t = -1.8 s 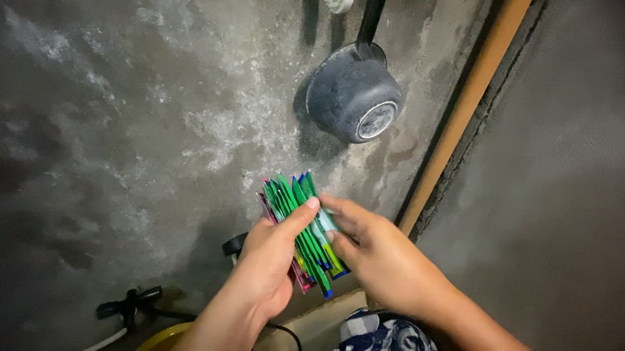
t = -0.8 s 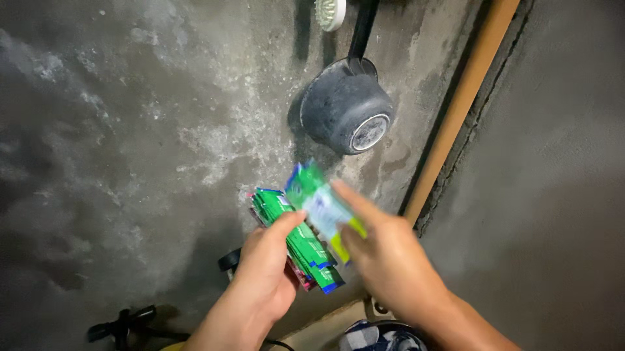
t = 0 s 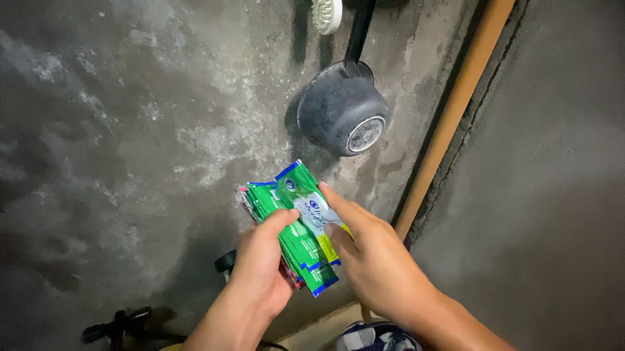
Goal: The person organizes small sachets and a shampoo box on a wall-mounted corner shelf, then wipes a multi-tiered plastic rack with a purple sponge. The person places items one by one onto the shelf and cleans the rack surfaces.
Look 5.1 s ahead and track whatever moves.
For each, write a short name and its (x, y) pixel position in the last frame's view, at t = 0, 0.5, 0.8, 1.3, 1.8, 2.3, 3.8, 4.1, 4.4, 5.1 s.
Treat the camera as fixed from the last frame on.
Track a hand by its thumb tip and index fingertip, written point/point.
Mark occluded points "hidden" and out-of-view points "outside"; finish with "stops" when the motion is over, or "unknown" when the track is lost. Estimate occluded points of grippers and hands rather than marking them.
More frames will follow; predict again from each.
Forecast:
stack of shampoo sachets: (290, 239) (289, 232) (288, 225) (272, 189) (254, 152) (257, 127) (248, 117) (252, 125) (256, 139) (261, 201)
green Head & Shoulders sachet: (312, 210) (318, 204) (319, 193) (320, 152) (304, 87) outside outside hidden hidden hidden
left hand: (291, 211)/(303, 207) (296, 200)/(304, 189) (293, 190)/(299, 178) (275, 148)/(285, 144) (253, 102)/(268, 104) (246, 68)/(264, 79) (240, 54)/(262, 73) (238, 57)/(266, 84) (216, 66)/(266, 106) (261, 161)/(262, 172)
right hand: (330, 233)/(324, 188) (327, 223)/(330, 179) (332, 214)/(331, 168) (342, 163)/(335, 129) (326, 77)/(331, 71) outside outside outside outside (274, 194)/(268, 183)

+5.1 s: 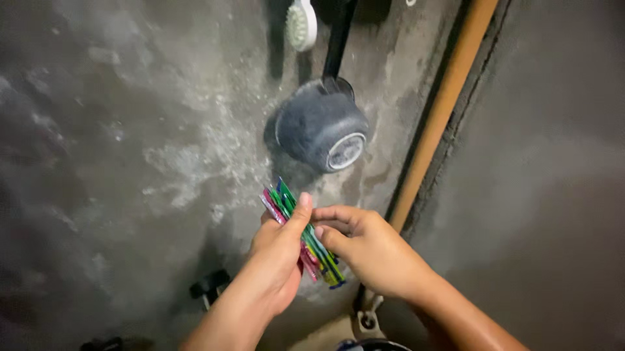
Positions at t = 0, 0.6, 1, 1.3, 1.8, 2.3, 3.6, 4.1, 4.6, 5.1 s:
stack of shampoo sachets: (301, 237) (298, 254) (297, 252) (296, 255) (302, 256) (291, 247) (296, 228) (293, 179) (279, 129) (267, 111)
green Head & Shoulders sachet: hidden (318, 242) (318, 238) (321, 234) (322, 231) (319, 236) (316, 201) (330, 129) (314, 46) outside
left hand: (301, 198)/(297, 206) (305, 222)/(306, 223) (300, 219)/(304, 221) (296, 218)/(307, 223) (305, 220)/(313, 222) (293, 210)/(302, 216) (296, 198)/(300, 189) (289, 138)/(297, 134) (265, 76)/(283, 78) (245, 47)/(269, 68)
right hand: (318, 231)/(307, 218) (326, 245)/(322, 220) (328, 237)/(329, 229) (344, 224)/(335, 220) (331, 236)/(328, 220) (332, 248)/(322, 232) (333, 225)/(332, 190) (364, 142)/(347, 110) (356, 47)/(336, 20) outside

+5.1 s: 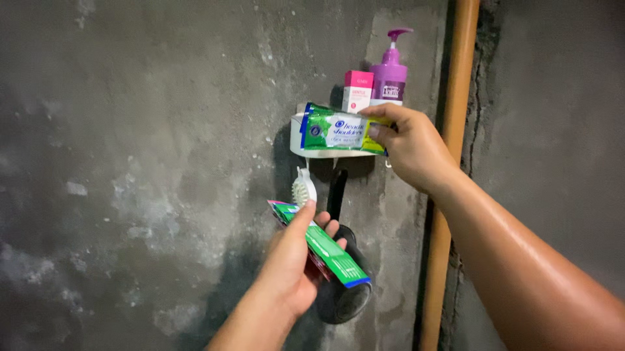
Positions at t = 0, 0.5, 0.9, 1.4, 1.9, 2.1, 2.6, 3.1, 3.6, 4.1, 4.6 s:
stack of shampoo sachets: (322, 246) (327, 249) (318, 250) (315, 252) (313, 247) (311, 247) (308, 246) (311, 252) (319, 261) (320, 276) (329, 340)
green Head & Shoulders sachet: (344, 132) (344, 99) (350, 117) (347, 118) (347, 110) (346, 111) (338, 115) hidden hidden hidden hidden
left hand: (311, 204)/(323, 215) (316, 207)/(326, 216) (310, 209)/(322, 223) (306, 210)/(314, 221) (307, 207)/(320, 221) (304, 205)/(319, 220) (301, 204)/(316, 220) (302, 209)/(320, 224) (287, 210)/(322, 224) (306, 246)/(326, 266) (330, 290)/(317, 289)
right hand: (371, 130)/(361, 119) (366, 95)/(361, 85) (366, 112)/(362, 117) (350, 103)/(352, 115) (341, 91)/(352, 113) (339, 95)/(353, 114) (336, 98)/(349, 113) (347, 101)/(350, 115) (357, 157)/(353, 149) (331, 301)/(327, 285) (361, 326)/(349, 324)

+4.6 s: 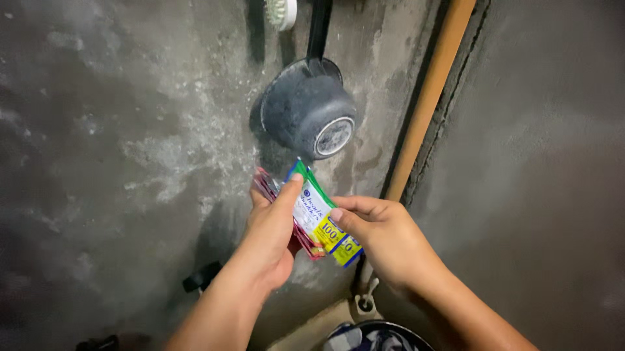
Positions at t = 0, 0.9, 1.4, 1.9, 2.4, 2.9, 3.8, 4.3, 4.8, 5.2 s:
stack of shampoo sachets: (296, 226) (321, 246) (320, 238) (330, 234) (332, 236) (325, 247) (314, 157) (284, 105) (273, 63) (274, 60)
green Head & Shoulders sachet: (322, 214) (317, 228) (325, 233) (335, 213) (351, 223) (347, 208) outside outside outside outside
left hand: (295, 176)/(281, 173) (315, 198)/(307, 203) (298, 187)/(290, 192) (315, 201)/(310, 196) (324, 201)/(309, 180) (326, 192)/(334, 192) (283, 83)/(291, 103) (230, 21)/(260, 63) outside/(255, 9) outside/(255, 12)
right hand: (332, 213)/(319, 209) (340, 246)/(322, 231) (333, 264)/(315, 226) (367, 228)/(342, 215) (367, 224)/(351, 206) (360, 214)/(354, 188) outside outside outside outside

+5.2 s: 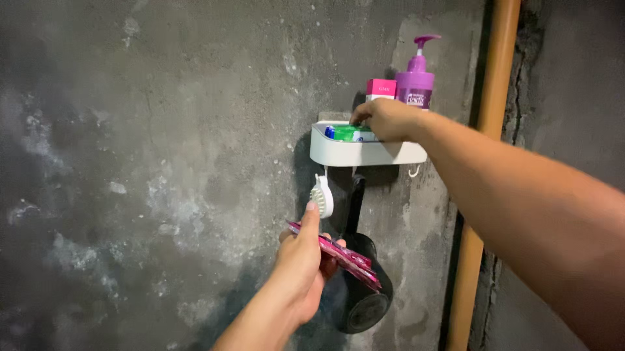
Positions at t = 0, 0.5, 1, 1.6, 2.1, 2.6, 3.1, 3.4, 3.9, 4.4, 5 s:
stack of shampoo sachets: (335, 253) (333, 256) (326, 268) (330, 276) (355, 316) (374, 345) outside outside outside outside outside
green Head & Shoulders sachet: (355, 130) (348, 127) (344, 135) hidden hidden hidden hidden hidden hidden hidden hidden
left hand: (307, 207)/(324, 224) (308, 208)/(321, 225) (301, 218)/(315, 242) (305, 223)/(316, 248) (325, 259)/(336, 274) (346, 296)/(343, 319) outside outside outside outside outside/(355, 349)
right hand: (368, 124)/(355, 127) (344, 111)/(351, 123) (335, 122)/(348, 138) (340, 105)/(347, 110) (362, 273)/(354, 269) outside/(393, 349) outside outside outside outside outside

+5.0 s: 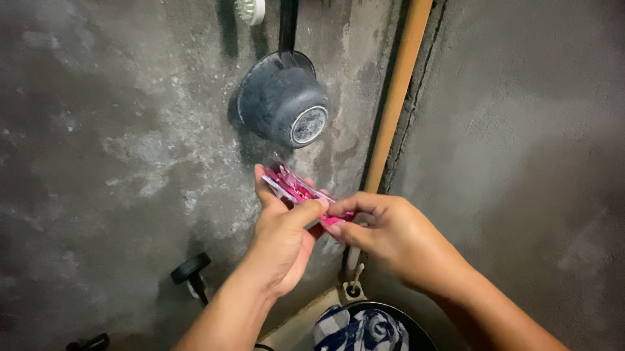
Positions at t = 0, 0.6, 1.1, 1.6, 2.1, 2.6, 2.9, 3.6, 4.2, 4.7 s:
stack of shampoo sachets: (305, 195) (308, 197) (306, 198) (284, 207) (293, 200) (298, 191) (312, 189) (308, 187) (294, 96) outside
left hand: (322, 203)/(259, 166) (333, 214)/(266, 164) (322, 224)/(283, 161) (264, 186)/(286, 188) (276, 187)/(307, 189) (269, 173)/(294, 170) (280, 179)/(285, 164) (289, 191)/(273, 156) (270, 102)/(265, 78) outside
right hand: (335, 226)/(330, 222) (337, 217)/(338, 220) (336, 214)/(335, 217) (363, 189)/(364, 188) (306, 236)/(305, 223) (323, 219)/(317, 198) (354, 192)/(348, 169) (338, 182)/(336, 145) (338, 89)/(337, 49) outside

